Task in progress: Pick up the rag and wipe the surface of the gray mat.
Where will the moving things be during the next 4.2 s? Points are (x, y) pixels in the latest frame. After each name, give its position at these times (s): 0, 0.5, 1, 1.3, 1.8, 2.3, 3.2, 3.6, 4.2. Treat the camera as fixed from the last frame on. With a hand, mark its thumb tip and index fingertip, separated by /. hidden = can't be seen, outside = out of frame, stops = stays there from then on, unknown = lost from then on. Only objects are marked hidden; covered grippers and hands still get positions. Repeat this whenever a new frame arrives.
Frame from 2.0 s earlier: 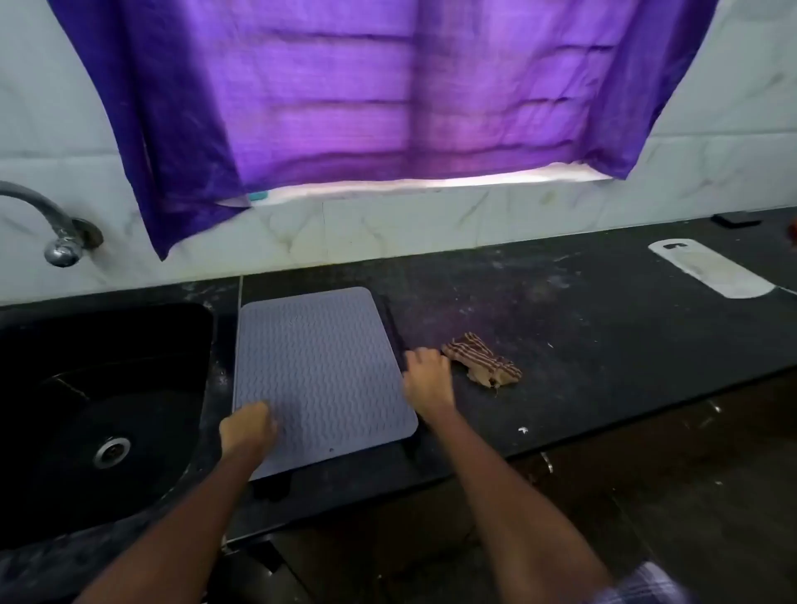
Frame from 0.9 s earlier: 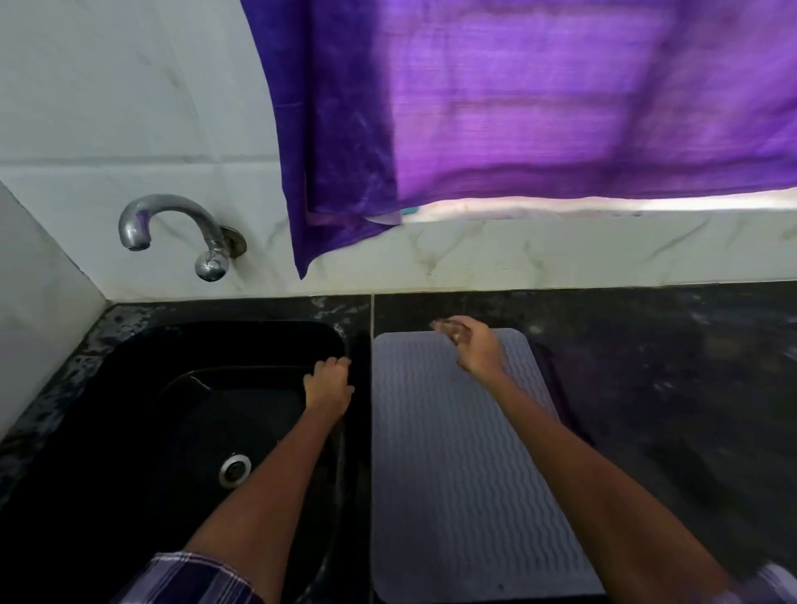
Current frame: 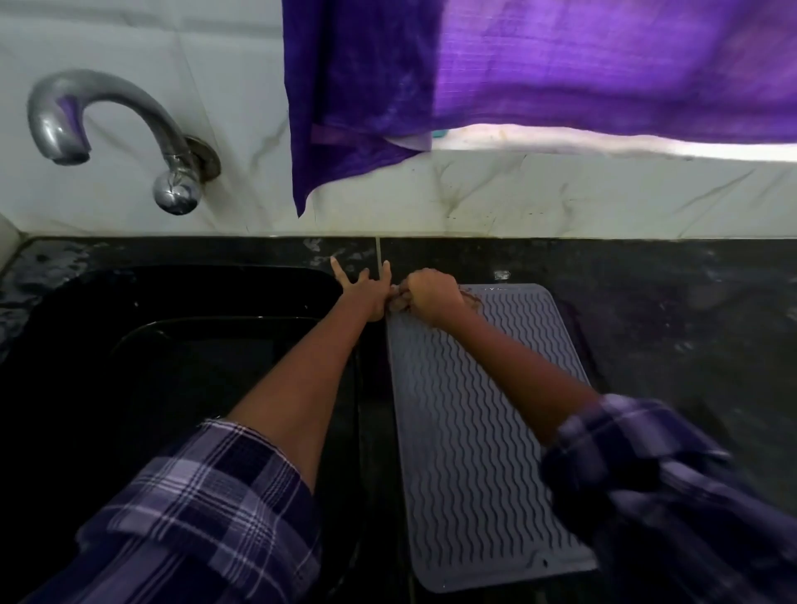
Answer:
brown striped rag: (430, 299) (438, 292) (423, 308) (448, 370) (440, 326) (428, 329) (449, 477) (470, 581) outside
gray ribbed mat: (492, 423) (490, 427) (491, 426) (494, 425) (490, 423) (491, 426) (501, 424) (507, 424) (513, 436)
left hand: (367, 305)/(385, 259) (372, 303)/(387, 261) (383, 305)/(388, 262) (381, 307)/(392, 271) (373, 300)/(389, 269) (385, 310)/(387, 268) (398, 366)/(402, 342) (405, 402)/(404, 391) (412, 453)/(401, 412)
right hand: (401, 304)/(410, 297) (414, 295)/(412, 286) (408, 309)/(407, 305) (415, 381)/(406, 357) (414, 324)/(411, 311) (404, 327)/(398, 313) (437, 456)/(418, 449) (451, 587)/(426, 541) (464, 572)/(443, 546)

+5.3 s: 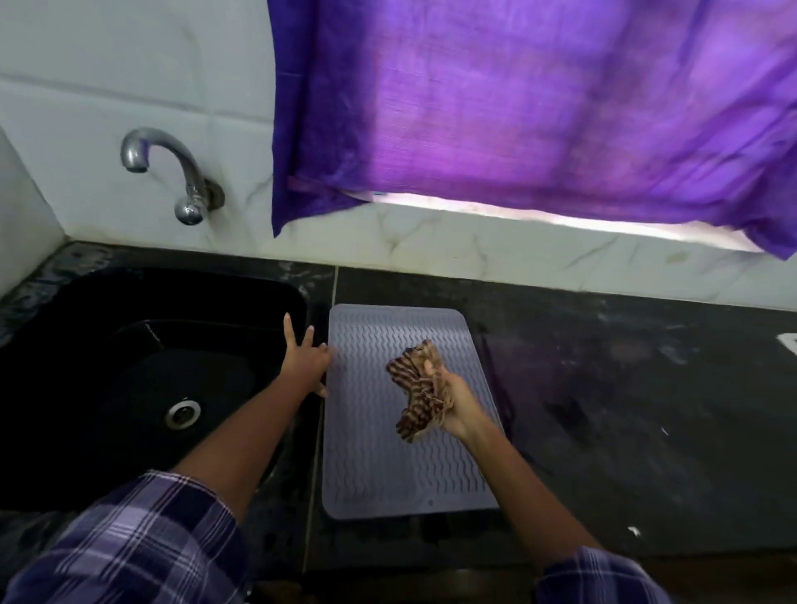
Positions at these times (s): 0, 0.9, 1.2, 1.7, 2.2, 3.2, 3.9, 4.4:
brown striped rag: (418, 389) (381, 346) (367, 316) (367, 328) (368, 323) (354, 362) (381, 459) (364, 501)
left hand: (327, 393)/(331, 343) (339, 353)/(340, 307) (338, 353)/(340, 303) (339, 354)/(340, 304) (339, 351)/(339, 303) (339, 352)/(339, 301) (331, 388)/(336, 341) (337, 413)/(340, 372)
right hand: (427, 361)/(405, 361) (363, 355)/(369, 345) (358, 319)/(359, 310) (356, 332)/(362, 322) (359, 330)/(365, 321) (345, 358)/(344, 352) (377, 456)/(369, 448) (358, 502)/(351, 488)

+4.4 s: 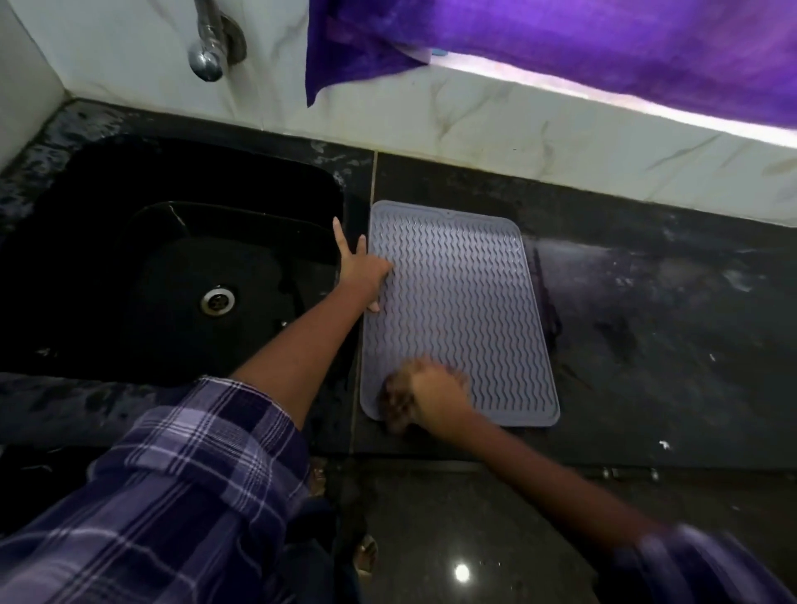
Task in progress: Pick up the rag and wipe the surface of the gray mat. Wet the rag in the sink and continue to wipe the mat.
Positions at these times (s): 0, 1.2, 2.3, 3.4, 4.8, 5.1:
brown striped rag: (406, 399) (469, 300) (451, 266) (413, 218) (443, 270) (445, 246)
left hand: (377, 314)/(380, 272) (465, 280)/(463, 277) (454, 266)/(448, 266) (385, 249)/(383, 201) (393, 239)/(389, 214) (464, 239)/(463, 229)
right hand: (401, 399)/(392, 385) (479, 295)/(454, 280) (448, 244)/(435, 251) (423, 217)/(426, 211) (462, 293)/(461, 267) (465, 245)/(462, 239)

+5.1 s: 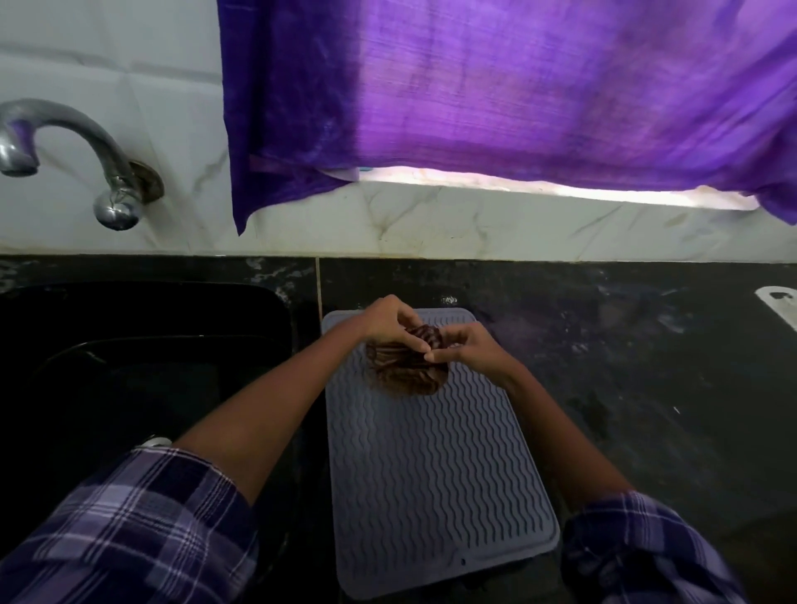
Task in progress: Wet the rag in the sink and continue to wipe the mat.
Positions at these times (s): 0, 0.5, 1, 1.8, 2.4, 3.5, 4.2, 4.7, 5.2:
brown striped rag: (407, 361) (420, 333) (421, 339) (420, 329) (404, 370) (417, 486) (422, 492) (395, 544) (487, 548)
left hand: (426, 352)/(421, 337) (409, 280)/(402, 294) (405, 310)/(398, 308) (359, 386)/(347, 325) (357, 382)/(347, 332) (356, 415)/(357, 357) (381, 462)/(368, 408) (381, 472)/(371, 411) (382, 478)/(367, 416)
right hand: (428, 359)/(424, 353) (424, 314)/(420, 315) (409, 319)/(405, 311) (402, 329)/(394, 316) (384, 377)/(381, 370) (405, 496)/(385, 487) (421, 501)/(404, 488) (387, 576)/(355, 563) (482, 562)/(473, 545)

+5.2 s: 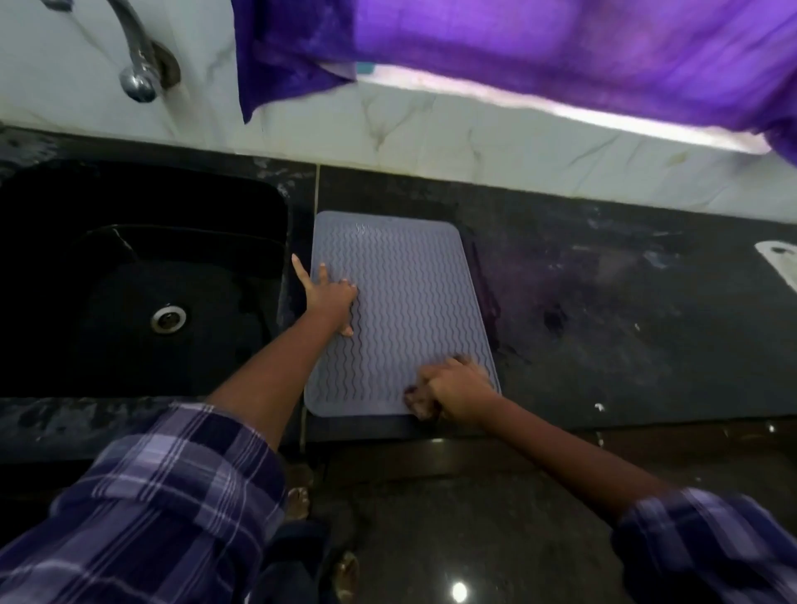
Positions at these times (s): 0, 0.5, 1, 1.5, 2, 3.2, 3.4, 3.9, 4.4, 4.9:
brown striped rag: (432, 395) (419, 255) (405, 255) (403, 265) (416, 271) (410, 323) (413, 352) (404, 407) (448, 288) (438, 243)
left hand: (351, 336)/(346, 291) (363, 270)/(347, 258) (375, 269)/(359, 209) (373, 273)/(373, 207) (373, 272)/(369, 223) (364, 323)/(373, 279) (365, 336)/(375, 283) (364, 336)/(371, 287) (387, 287)/(372, 275) (388, 280)/(390, 231)
right hand: (426, 402)/(422, 394) (417, 253)/(416, 257) (404, 252)/(399, 254) (404, 258)/(396, 258) (414, 269)/(408, 271) (402, 316)/(389, 319) (390, 367)/(383, 353) (392, 407)/(382, 392) (455, 291)/(437, 283) (421, 240)/(418, 239)

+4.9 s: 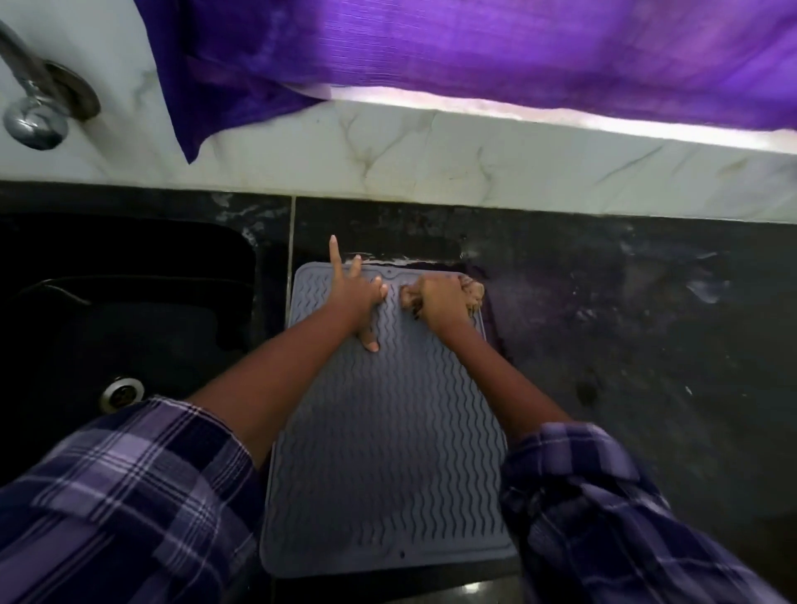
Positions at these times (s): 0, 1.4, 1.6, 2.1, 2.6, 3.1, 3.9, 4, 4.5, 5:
brown striped rag: (442, 296) (442, 419) (431, 345) (414, 422) (355, 485) (471, 455) (486, 295) (458, 283) (452, 344) (465, 414)
left hand: (381, 352)/(383, 282) (375, 352)/(371, 296) (377, 352)/(374, 291) (370, 405)/(373, 345) (346, 420)/(360, 367) (342, 447)/(354, 382) (411, 349)/(403, 291) (408, 343)/(405, 273) (408, 343)/(395, 283) (410, 345)/(396, 281)
right hand: (421, 294)/(418, 290) (435, 426)/(414, 415) (413, 340)/(398, 332) (414, 423)/(402, 409) (331, 497)/(305, 465) (433, 466)/(414, 436) (498, 304)/(475, 282) (468, 285)/(448, 269) (457, 341)/(445, 333) (455, 426)/(438, 408)

